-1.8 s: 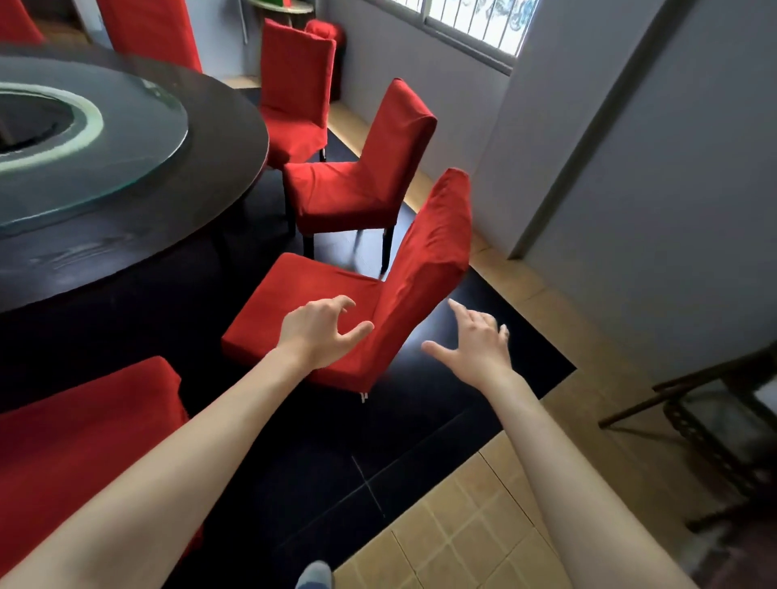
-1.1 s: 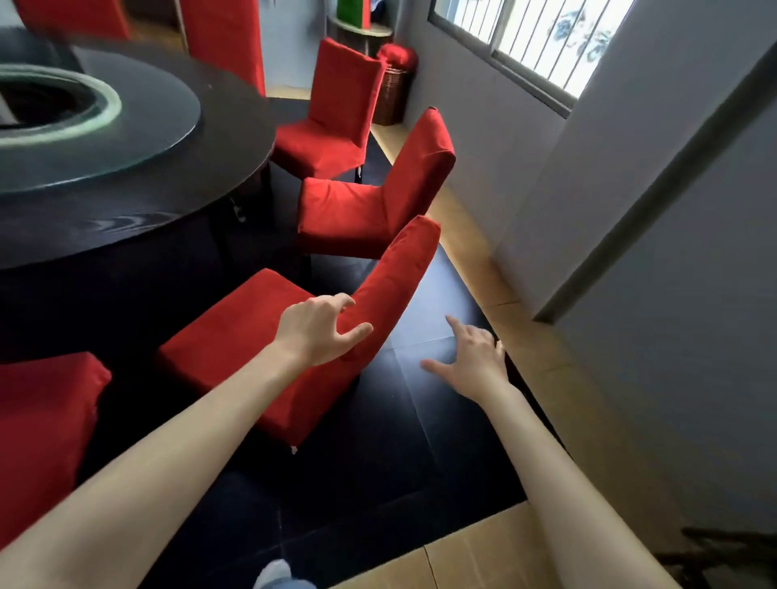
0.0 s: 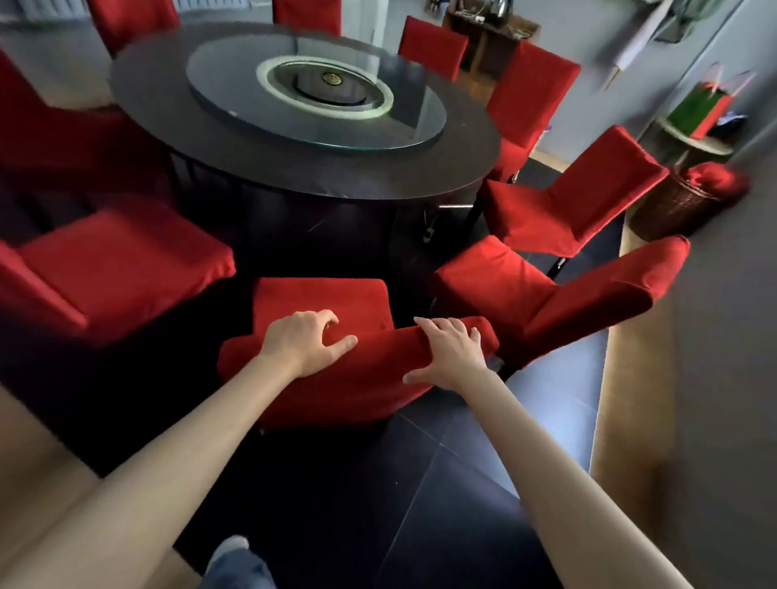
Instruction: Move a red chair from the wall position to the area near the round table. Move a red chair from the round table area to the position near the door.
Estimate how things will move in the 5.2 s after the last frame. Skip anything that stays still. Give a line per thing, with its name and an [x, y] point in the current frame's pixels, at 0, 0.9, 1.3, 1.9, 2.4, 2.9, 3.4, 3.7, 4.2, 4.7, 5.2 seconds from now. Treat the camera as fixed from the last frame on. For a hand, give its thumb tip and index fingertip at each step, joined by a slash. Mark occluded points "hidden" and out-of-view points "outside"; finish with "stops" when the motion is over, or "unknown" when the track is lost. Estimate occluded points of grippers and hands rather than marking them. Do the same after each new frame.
red covered dining chair: [354, 358] [346, 356] [340, 349] [342, 349] [341, 351] [452, 322] stops
left hand: [356, 336]/[335, 317] [336, 343]/[311, 335] [313, 321]/[292, 315] [312, 321]/[285, 314] [314, 316]/[299, 302] [422, 312]/[409, 294] [574, 351]/[555, 329] [611, 332]/[591, 313] [671, 303]/[650, 292] [704, 296]/[679, 284] [685, 278]/[660, 268]
right hand: [401, 377]/[417, 313] [393, 375]/[408, 331] [371, 362]/[395, 325] [370, 360]/[393, 318] [384, 357]/[413, 306] [484, 380]/[526, 338] [636, 408]/[674, 370] [659, 385]/[694, 350] [707, 353]/[737, 324] [741, 331]/[752, 298] [711, 300]/[709, 268]

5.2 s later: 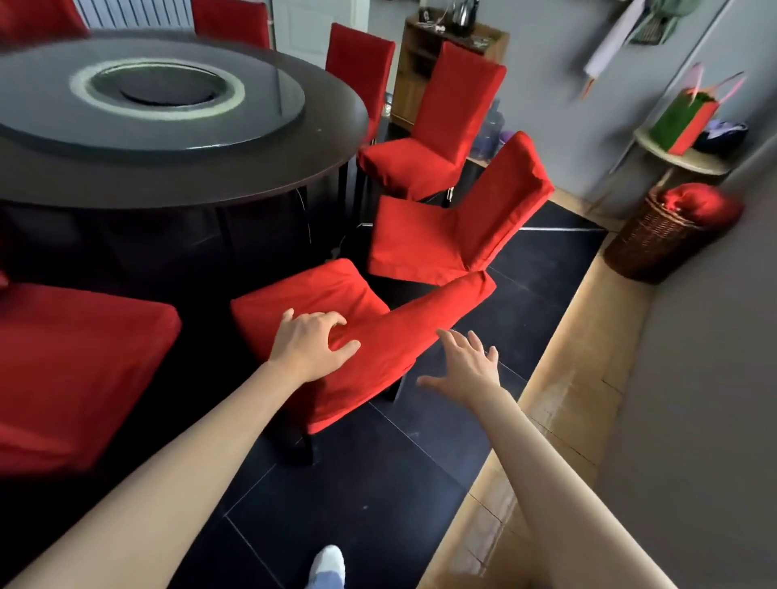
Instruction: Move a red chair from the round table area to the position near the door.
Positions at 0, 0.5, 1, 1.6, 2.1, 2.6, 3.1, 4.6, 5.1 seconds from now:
red chair with wrinkled cover: [358, 340] [358, 340] [355, 340] [354, 342] [357, 347] [353, 344] [336, 338] [272, 357] [272, 357]
left hand: [358, 339]/[344, 319] [381, 305]/[362, 293] [380, 308]/[351, 305] [383, 323]/[354, 331] [402, 329]/[367, 344] [386, 333]/[355, 344] [356, 319]/[324, 328] [493, 252]/[475, 243] [548, 211]/[532, 205]
right hand: [415, 376]/[440, 323] [437, 323]/[443, 274] [447, 323]/[425, 281] [447, 331]/[425, 296] [453, 332]/[430, 300] [443, 332]/[423, 297] [415, 329]/[400, 292] [537, 268]/[544, 233] [569, 225]/[578, 195]

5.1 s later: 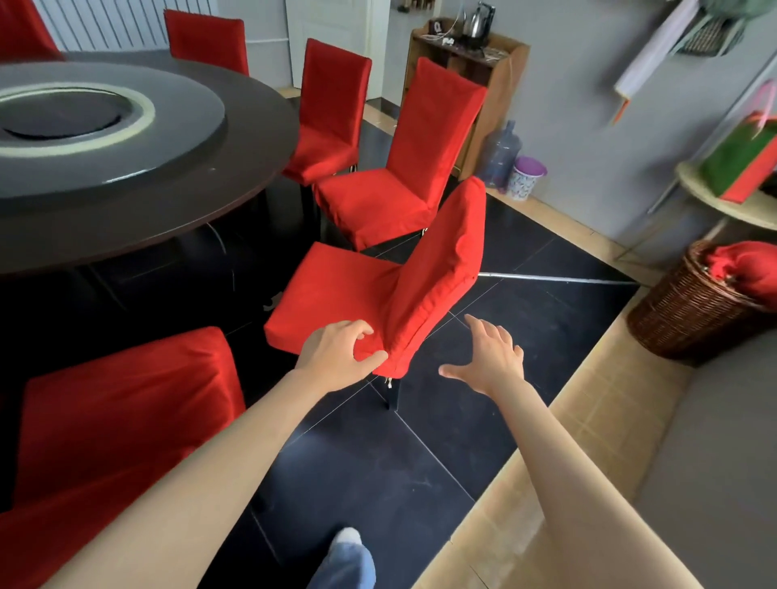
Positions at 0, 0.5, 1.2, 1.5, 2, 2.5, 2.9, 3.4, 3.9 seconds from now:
left hand: [384, 350]/[372, 331] [469, 259]/[453, 249] [479, 227]/[458, 224] [468, 223]/[448, 222] [456, 223]/[434, 227] [455, 241]/[437, 252] [458, 243]/[440, 256] [463, 237]/[443, 256] [467, 238]/[444, 258]
right hand: [439, 365]/[470, 311] [498, 291]/[521, 249] [507, 241]/[501, 204] [496, 233]/[482, 197] [483, 225]/[454, 197] [478, 225]/[445, 201] [475, 229]/[445, 206] [475, 231]/[449, 211] [482, 237]/[456, 216]

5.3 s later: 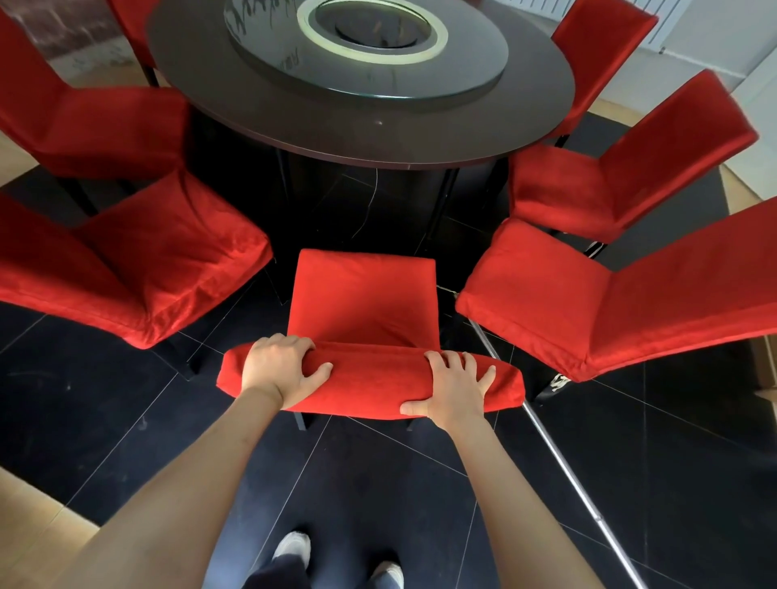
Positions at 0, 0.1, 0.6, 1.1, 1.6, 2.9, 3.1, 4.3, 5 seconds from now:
red covered dining chair: [368, 350] [369, 351] [370, 352] [681, 307] stops
left hand: [329, 359]/[311, 349] [329, 359]/[311, 349] [331, 359]/[318, 348] [450, 370]/[437, 354] [640, 413]/[618, 391] outside outside outside outside
right hand: [397, 404]/[426, 349] [397, 403]/[426, 348] [401, 402]/[442, 339] [550, 433]/[603, 382] [739, 481]/outside outside outside outside outside

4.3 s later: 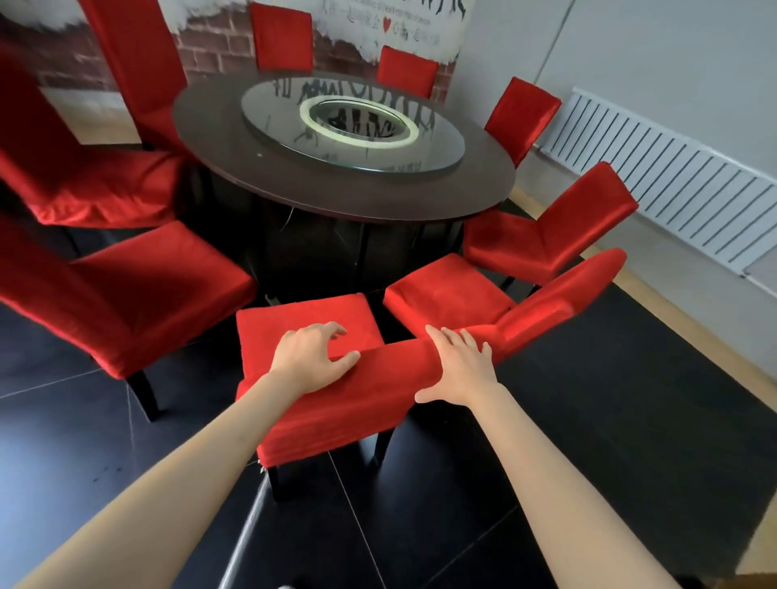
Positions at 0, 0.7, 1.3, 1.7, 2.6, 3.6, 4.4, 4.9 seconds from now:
tall-backed red covered chair: [352, 376] [346, 377] [356, 389] [354, 381] [355, 365] [355, 364] [353, 366] [321, 373]
left hand: [356, 349]/[343, 327] [350, 354]/[325, 354] [348, 370]/[323, 372] [342, 357]/[314, 364] [348, 328]/[322, 338] [348, 329]/[322, 337] [366, 325]/[346, 318] [496, 315]/[477, 306]
right hand: [414, 395]/[430, 323] [422, 382]/[424, 342] [419, 411]/[433, 371] [410, 399]/[425, 360] [410, 369]/[426, 334] [409, 368]/[425, 333] [445, 372]/[461, 314] [555, 350]/[564, 296]

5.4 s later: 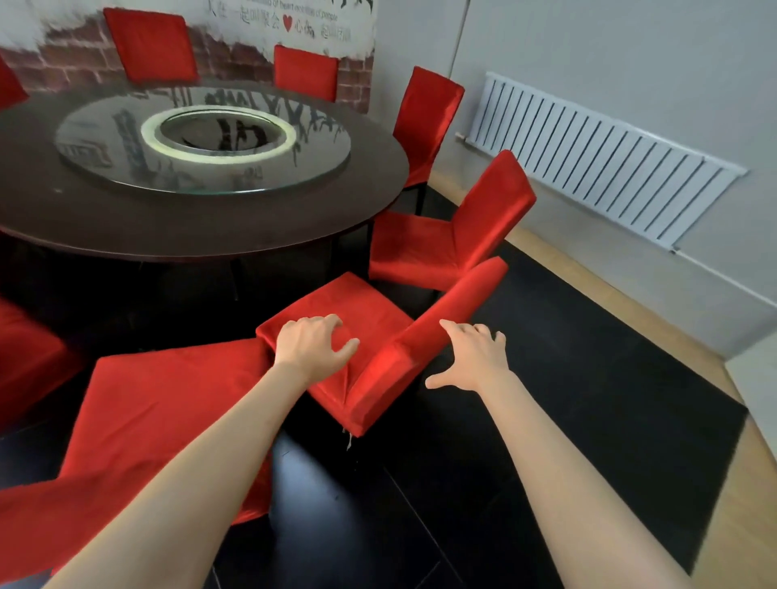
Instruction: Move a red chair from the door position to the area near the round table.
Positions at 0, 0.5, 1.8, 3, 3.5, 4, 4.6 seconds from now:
red covered dining chair: [382, 346] [382, 346] [381, 339] [397, 340] [399, 336] [418, 336] [417, 333]
left hand: [355, 337]/[338, 321] [435, 315]/[412, 305] [452, 298]/[429, 304] [463, 309]/[438, 318] [471, 304]/[436, 320] [500, 295]/[468, 315] [500, 299]/[470, 315]
right hand: [423, 379]/[443, 317] [488, 337]/[489, 287] [490, 301]/[460, 272] [502, 315]/[485, 296] [504, 313]/[485, 294] [526, 299]/[504, 283] [527, 298]/[505, 282]

